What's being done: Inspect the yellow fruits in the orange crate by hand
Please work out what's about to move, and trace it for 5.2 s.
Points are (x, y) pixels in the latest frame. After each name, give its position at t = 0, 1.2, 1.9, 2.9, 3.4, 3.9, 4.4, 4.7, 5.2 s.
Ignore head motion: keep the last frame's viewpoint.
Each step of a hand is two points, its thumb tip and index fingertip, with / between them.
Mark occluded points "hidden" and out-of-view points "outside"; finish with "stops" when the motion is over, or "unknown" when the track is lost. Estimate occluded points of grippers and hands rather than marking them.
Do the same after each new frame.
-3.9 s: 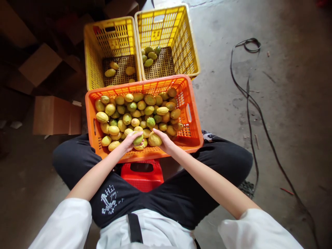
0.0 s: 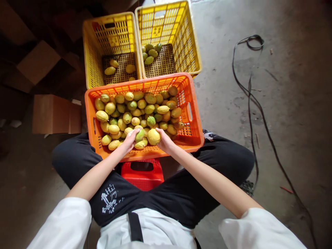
green fruit: (140, 135) (140, 136) (141, 138) (139, 137) (137, 136) (134, 133) (129, 132) stops
yellow fruit: (154, 137) (158, 141) (165, 141) hidden hidden hidden (147, 131) (147, 131) (143, 131)
left hand: (141, 128)/(140, 129) (144, 129)/(140, 132) (142, 131)/(140, 132) (144, 130)/(138, 132) (141, 129)/(137, 130) (134, 124)/(133, 127) (126, 125)/(132, 125) (125, 125)/(131, 127) (129, 125)/(131, 128)
right hand: (153, 128)/(151, 129) (153, 131)/(155, 133) (160, 130)/(162, 134) unknown

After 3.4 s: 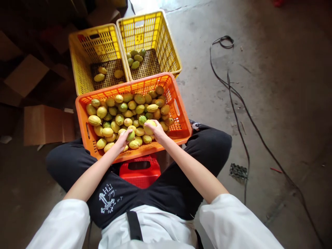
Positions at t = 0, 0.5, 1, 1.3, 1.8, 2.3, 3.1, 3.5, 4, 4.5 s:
green fruit: (130, 136) (127, 133) (123, 133) (122, 133) (123, 133) (122, 134) (125, 137) (129, 139) (129, 139) (129, 136)
yellow fruit: hidden hidden (139, 130) (140, 130) (135, 131) (139, 131) (143, 135) (151, 133) (154, 133) (144, 133)
left hand: (133, 129)/(130, 130) (126, 125)/(125, 128) (119, 126)/(124, 126) (118, 127)/(123, 128) (121, 127)/(124, 129) (121, 127)/(124, 129) (130, 130)/(127, 130) (135, 133)/(130, 133) (132, 133)/(129, 133) (126, 129)/(129, 130)

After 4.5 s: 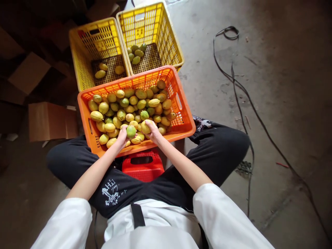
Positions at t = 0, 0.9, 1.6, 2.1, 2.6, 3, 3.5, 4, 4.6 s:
green fruit: (131, 131) (129, 129) (127, 130) (126, 130) (123, 131) (120, 131) (119, 132) (124, 135) (127, 140)
yellow fruit: (146, 127) (139, 127) (143, 128) (146, 129) (146, 128) (138, 129) (136, 130) (143, 131) (147, 133)
left hand: (128, 124)/(131, 125) (127, 122)/(128, 123) (127, 120)/(125, 124) (125, 121)/(123, 124) unknown
right hand: (144, 120)/(147, 121) (139, 118)/(138, 122) unknown

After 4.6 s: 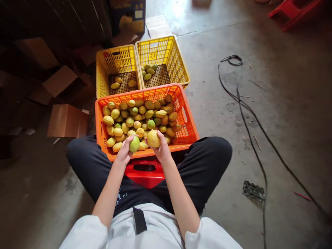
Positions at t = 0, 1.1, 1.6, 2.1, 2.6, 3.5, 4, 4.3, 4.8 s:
green fruit: (134, 144) (140, 141) (137, 142) (136, 139) (136, 141) (137, 137) (141, 133) (139, 134) (138, 136)
yellow fruit: (154, 139) (157, 139) (158, 140) (157, 139) (156, 140) (160, 135) (161, 133) (157, 136) (157, 135)
left hand: (134, 135)/(135, 137) (136, 131)/(139, 130) (142, 138)/(136, 136) (132, 131)/(138, 134) (139, 138)/(136, 134) (135, 128)/(136, 128) (142, 129)/(137, 129) (135, 125)/(139, 130) (139, 128)/(138, 130)
right hand: (155, 131)/(154, 132) (162, 131)/(155, 131) (164, 129)/(156, 132) (159, 133)/(158, 132) (158, 134)/(155, 133) (162, 120)/(155, 127) (163, 126)/(160, 126) (159, 127)/(156, 129) (158, 127)/(156, 127)

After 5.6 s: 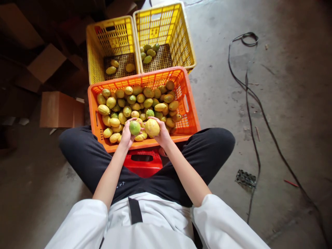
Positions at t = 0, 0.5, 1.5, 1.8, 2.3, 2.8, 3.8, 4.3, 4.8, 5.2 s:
left hand: (131, 118)/(135, 119) (140, 124)/(134, 122) (138, 123)/(137, 125) (138, 124)/(135, 125) (134, 126)/(137, 124) (139, 124)/(135, 125) (134, 122)/(139, 123) (139, 124)/(135, 125) (136, 121)/(135, 121) (138, 126)/(135, 124)
right hand: (154, 118)/(150, 118) (150, 121)/(149, 119) (155, 116)/(151, 120) (152, 118)/(152, 121) (155, 119)/(149, 120) (150, 120)/(151, 121) (155, 117)/(148, 121) (148, 122)/(150, 122) (154, 116)/(150, 118) (156, 115)/(151, 119)

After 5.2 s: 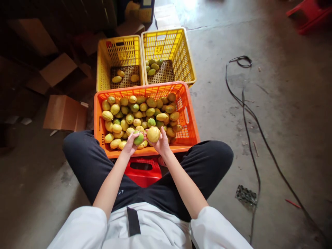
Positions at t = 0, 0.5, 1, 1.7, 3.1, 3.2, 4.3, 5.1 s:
left hand: (140, 133)/(137, 131) (138, 128)/(139, 131) (136, 128)/(136, 130) (138, 130)/(137, 133) (137, 131)/(137, 129) (138, 131)/(138, 130) (131, 131)/(137, 131) (134, 127)/(134, 131)
right hand: (158, 124)/(153, 128) (154, 127)/(152, 129) (156, 128)/(153, 129) (152, 131)/(152, 129) (157, 127)/(155, 127) (156, 127)/(155, 127) (154, 130)/(154, 130) (158, 125)/(154, 127)

